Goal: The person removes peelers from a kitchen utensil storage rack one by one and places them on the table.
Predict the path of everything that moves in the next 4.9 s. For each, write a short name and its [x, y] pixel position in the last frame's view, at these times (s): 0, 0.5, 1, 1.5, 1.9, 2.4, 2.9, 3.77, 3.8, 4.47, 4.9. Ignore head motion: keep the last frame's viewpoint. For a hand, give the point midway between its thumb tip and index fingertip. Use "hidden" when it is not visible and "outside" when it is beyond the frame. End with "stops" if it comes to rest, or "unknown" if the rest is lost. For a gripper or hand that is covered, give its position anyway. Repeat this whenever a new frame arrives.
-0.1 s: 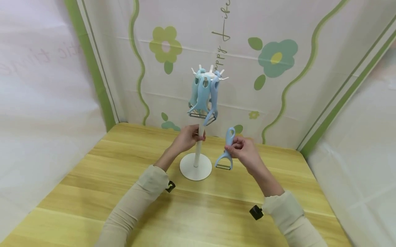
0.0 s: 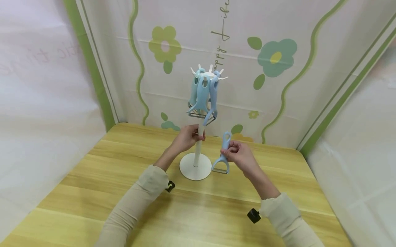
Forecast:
blue Y-shaped peeler: [224, 153] [204, 176] [188, 196] [183, 198] stops
right hand: [222, 152] [202, 176] [186, 193] [181, 196] [181, 197] [182, 197] [183, 198] [198, 164] [200, 160] [215, 100] [212, 97]

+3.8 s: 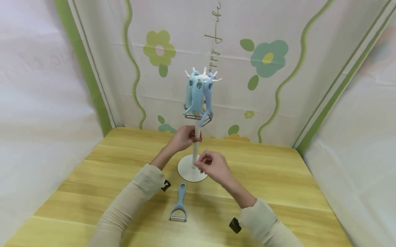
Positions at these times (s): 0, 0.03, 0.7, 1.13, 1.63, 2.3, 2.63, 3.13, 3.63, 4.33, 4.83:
blue Y-shaped peeler: [208, 104] [208, 104] [208, 104] [208, 104] [215, 99] [212, 115] [209, 133] [204, 155] [200, 173] [198, 191] [199, 196]
right hand: [196, 165] [197, 161] [210, 101] [207, 99] [214, 94] [210, 113] [208, 130] [204, 150] [200, 169] [198, 185] [198, 188]

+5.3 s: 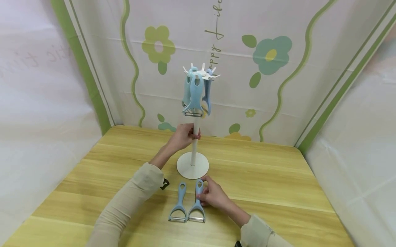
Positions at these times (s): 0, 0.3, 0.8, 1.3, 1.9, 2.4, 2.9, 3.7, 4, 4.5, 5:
light blue peeler: [196, 96] [196, 96] [196, 96] [196, 96] [196, 96] [196, 96] [197, 97] [208, 104] [212, 121] [213, 152] [213, 177]
right hand: [197, 191] [198, 192] [199, 191] [209, 155] [210, 113] [197, 98] [192, 94] [204, 102] [209, 119] [213, 150] [214, 174]

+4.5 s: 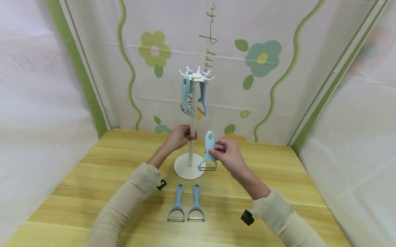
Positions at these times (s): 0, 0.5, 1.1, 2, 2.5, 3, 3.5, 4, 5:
light blue peeler: [209, 151] [210, 176] [212, 193] [216, 201] stops
mint green peeler: [185, 96] [185, 96] [185, 96] [185, 96] [185, 96] [185, 96] [187, 96] [193, 96] [197, 96]
right hand: [209, 149] [211, 173] [212, 189] [216, 198] [215, 196] [216, 189] [216, 178] [218, 158] [197, 93]

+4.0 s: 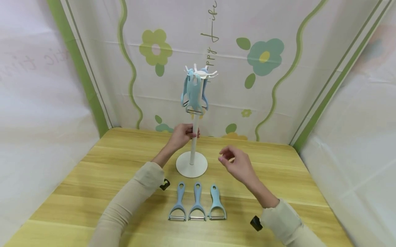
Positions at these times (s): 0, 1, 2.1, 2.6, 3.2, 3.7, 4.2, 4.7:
mint green peeler: [194, 95] [199, 95] [211, 105] [219, 122] [224, 138] [227, 150] [229, 161] [229, 174]
right hand: [220, 158] [199, 92] [209, 103] [217, 119] [223, 135] [227, 147] [229, 158] [228, 173]

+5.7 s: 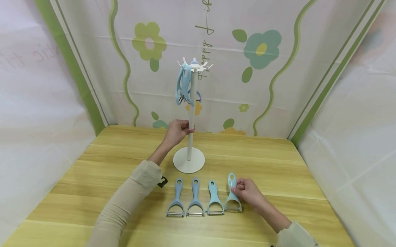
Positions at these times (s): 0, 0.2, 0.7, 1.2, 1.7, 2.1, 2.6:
light blue peeler: [186, 84] [186, 84] [186, 84] [186, 84] [187, 85] [190, 85] [194, 85]
right hand: [232, 190] [232, 192] [232, 192] [236, 178] [235, 151] [225, 137] [210, 106]

